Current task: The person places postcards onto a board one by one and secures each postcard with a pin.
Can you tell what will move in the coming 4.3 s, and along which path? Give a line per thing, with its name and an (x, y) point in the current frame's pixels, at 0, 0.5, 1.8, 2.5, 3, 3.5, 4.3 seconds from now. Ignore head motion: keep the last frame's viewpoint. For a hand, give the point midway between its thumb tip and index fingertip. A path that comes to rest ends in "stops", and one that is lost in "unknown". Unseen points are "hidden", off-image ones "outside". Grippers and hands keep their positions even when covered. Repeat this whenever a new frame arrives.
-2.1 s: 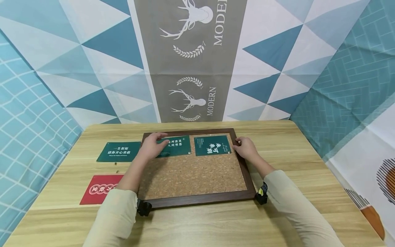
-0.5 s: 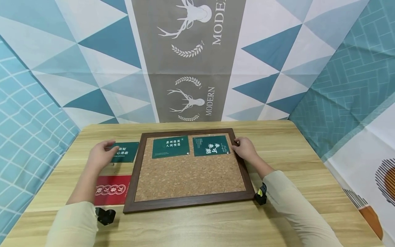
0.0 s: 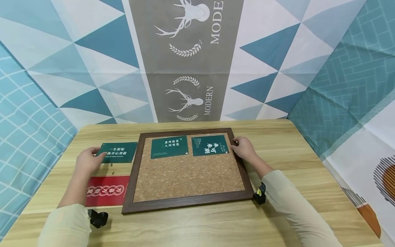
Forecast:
green postcard with white text 一生很短: (116, 152) (116, 153) (110, 152) (106, 152) hidden hidden (127, 147)
left hand: (96, 151) (94, 156) (82, 156) (82, 155) unknown

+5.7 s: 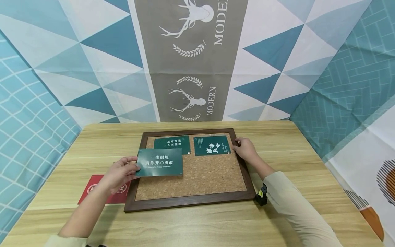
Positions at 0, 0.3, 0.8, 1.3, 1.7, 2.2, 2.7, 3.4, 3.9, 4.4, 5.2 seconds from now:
green postcard with white text 一生很短: (159, 162) (162, 165) (168, 170) (170, 173) (171, 174) stops
left hand: (134, 164) (137, 167) (142, 171) (144, 175) (145, 178) (146, 179) (146, 179) (147, 178) (139, 172) (113, 162) (105, 163)

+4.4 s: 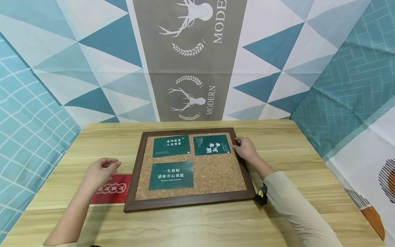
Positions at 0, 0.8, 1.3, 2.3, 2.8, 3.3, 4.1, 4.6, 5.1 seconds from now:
small metal thumbtack: (114, 163) (114, 163) (114, 163) (115, 164) (116, 162) (116, 161) (119, 156) (123, 155) (134, 153)
left hand: (113, 162) (104, 163) (105, 163) (107, 166) (109, 164) (109, 165) (112, 158) (117, 157) (128, 155)

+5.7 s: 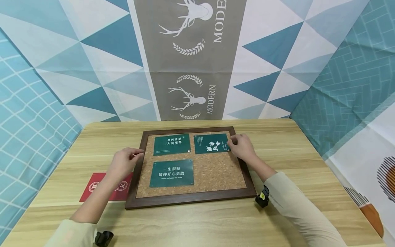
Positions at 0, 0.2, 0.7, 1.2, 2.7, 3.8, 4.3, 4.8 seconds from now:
small metal thumbtack: (144, 152) (145, 154) (148, 156) (150, 158) (155, 162) stops
left hand: (137, 154) (139, 156) (142, 158) (144, 159) (150, 163) stops
right hand: (226, 141) (220, 143) (202, 149) (188, 158) (175, 172) stops

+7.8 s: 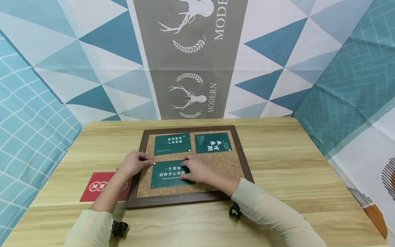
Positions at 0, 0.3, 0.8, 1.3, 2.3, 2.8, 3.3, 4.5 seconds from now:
left hand: (148, 163) (148, 163) (148, 163) (148, 164) (147, 162) (144, 159) (129, 161) (88, 173)
right hand: (176, 173) (176, 173) (176, 173) (176, 173) (194, 158) (218, 145) (231, 143) (235, 145)

